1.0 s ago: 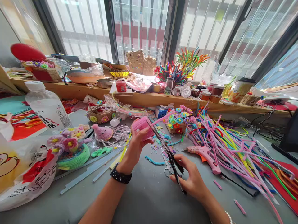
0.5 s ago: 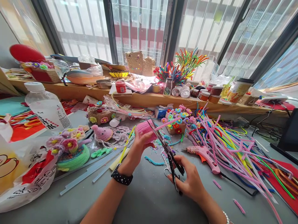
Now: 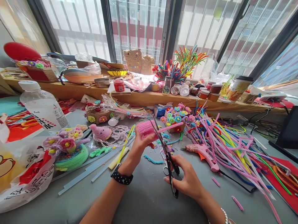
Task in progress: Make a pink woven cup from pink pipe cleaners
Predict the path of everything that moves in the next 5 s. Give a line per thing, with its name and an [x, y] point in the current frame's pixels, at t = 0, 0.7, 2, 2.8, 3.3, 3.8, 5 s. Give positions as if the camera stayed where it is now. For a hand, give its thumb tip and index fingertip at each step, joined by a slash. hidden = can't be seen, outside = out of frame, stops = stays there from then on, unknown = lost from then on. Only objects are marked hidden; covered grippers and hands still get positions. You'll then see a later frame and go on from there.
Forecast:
pink woven pipe cleaner cup: [147, 129] [149, 131] [149, 131] [149, 131] [148, 131] [148, 132] [158, 136]
large black-handled scissors: [168, 157] [170, 159] [168, 159] [167, 157] [166, 157] [166, 156] [158, 181]
short pink pipe cleaner: [170, 127] [173, 128] [169, 129] [166, 126] [164, 126] hidden hidden
left hand: [156, 133]/[147, 123] [158, 135]/[151, 127] [159, 135]/[149, 128] [157, 134]/[149, 127] [157, 135]/[148, 128] [156, 134]/[147, 128] [156, 136]/[159, 136]
right hand: [166, 177]/[168, 166] [168, 176]/[174, 175] [165, 177]/[173, 175] [167, 175]/[173, 175] [165, 175]/[173, 175] [166, 171]/[173, 174] [162, 177]/[170, 176]

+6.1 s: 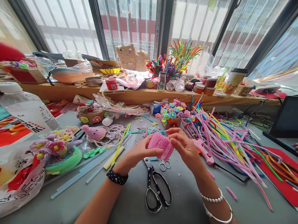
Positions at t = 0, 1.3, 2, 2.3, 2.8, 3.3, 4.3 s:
pink woven pipe cleaner cup: [161, 146] [161, 146] [151, 133] [137, 123] [135, 124] [143, 127] [148, 131]
short pink pipe cleaner: hidden hidden hidden hidden hidden [165, 123] [156, 146]
left hand: [164, 150]/[165, 141] [168, 160]/[161, 135] [158, 139]/[151, 125] [141, 125]/[138, 118] [139, 125]/[136, 118] [149, 132]/[142, 122] [154, 136]/[144, 122]
right hand: [171, 139]/[166, 142] [166, 140]/[169, 145] [177, 132]/[175, 132] [166, 136]/[165, 136] [169, 137]/[167, 139] [168, 133]/[167, 134] [156, 145]/[156, 148]

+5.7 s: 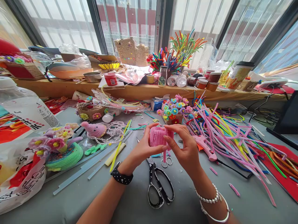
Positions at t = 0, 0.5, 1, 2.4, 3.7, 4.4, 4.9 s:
pink woven pipe cleaner cup: [160, 137] [160, 137] [160, 136] [162, 145] [162, 147] [158, 135] [158, 134]
short pink pipe cleaner: [165, 151] [165, 151] [163, 150] [160, 159] [160, 161] [167, 145] [169, 134]
left hand: [169, 146]/[159, 126] [168, 145]/[158, 125] [167, 142]/[158, 125] [167, 150]/[163, 136] [167, 157]/[163, 135] [163, 137]/[156, 127] [163, 136]/[159, 126]
right hand: [166, 137]/[164, 128] [167, 137]/[163, 128] [166, 137]/[164, 125] [167, 137]/[166, 136] [164, 141]/[166, 146] [171, 133]/[170, 126] [160, 145]/[162, 124]

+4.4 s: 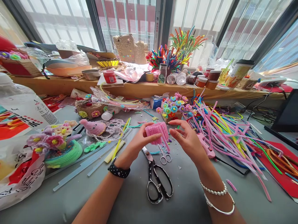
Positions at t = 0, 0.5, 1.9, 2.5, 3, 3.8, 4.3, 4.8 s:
pink woven pipe cleaner cup: [157, 133] [157, 131] [151, 126] [151, 125] [157, 128] [161, 132] stops
pink hot glue gun: [204, 143] [204, 143] [197, 140] [199, 128] [196, 122] [192, 125] stops
short pink pipe cleaner: [166, 142] [168, 132] [158, 119] [158, 118] [165, 121] [168, 124] stops
left hand: [162, 134]/[155, 125] [162, 134]/[158, 123] [150, 124]/[154, 119] [148, 123]/[152, 117] [155, 126]/[157, 121] [160, 130]/[162, 126] stops
right hand: [170, 130]/[169, 124] [159, 142]/[162, 122] [195, 144]/[200, 144] [198, 136]/[201, 130] [190, 131]/[201, 123] [188, 131]/[197, 125] [190, 132]/[196, 126] [192, 132]/[197, 127]

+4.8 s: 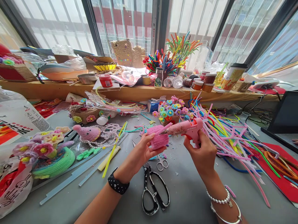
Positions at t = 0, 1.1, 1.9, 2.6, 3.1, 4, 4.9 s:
pink woven pipe cleaner cup: [157, 138] [156, 137] [156, 136] [157, 135] [158, 137] [163, 142] [164, 144]
pink hot glue gun: [189, 129] [193, 128] [194, 128] [193, 133] [193, 143] [211, 158] [211, 158]
short pink pipe cleaner: [164, 128] [164, 128] [164, 128] [166, 129] [169, 131] [172, 143] [173, 145]
left hand: [156, 135]/[159, 130] [155, 134]/[158, 130] [155, 134]/[156, 129] [155, 135]/[156, 126] [156, 136]/[157, 128] [162, 142]/[161, 132] [162, 144]/[163, 135]
right hand: [188, 136]/[193, 131] [193, 135]/[198, 130] [193, 135]/[198, 131] [193, 140]/[196, 139] [193, 140]/[196, 142] [180, 140]/[179, 142] [179, 141]/[180, 143]

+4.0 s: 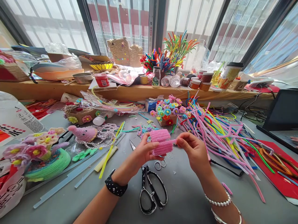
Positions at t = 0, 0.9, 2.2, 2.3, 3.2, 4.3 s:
pink woven pipe cleaner cup: [161, 142] [161, 143] [158, 144] [158, 144] [137, 131] [128, 128]
large black-handled scissors: [148, 177] [148, 177] [148, 177] [148, 177] [144, 172] [161, 150]
short pink pipe cleaner: [169, 142] [170, 144] [167, 147] [167, 147] [146, 126] [138, 124]
left hand: [159, 142]/[158, 132] [159, 144]/[160, 134] [161, 148]/[159, 136] [162, 148]/[160, 136] [141, 131]/[143, 126] [133, 129]/[138, 129]
right hand: [177, 139]/[176, 141] [176, 140]/[177, 142] [173, 143]/[174, 144] [173, 144]/[174, 145] [149, 189]/[148, 179] [160, 159]/[159, 160]

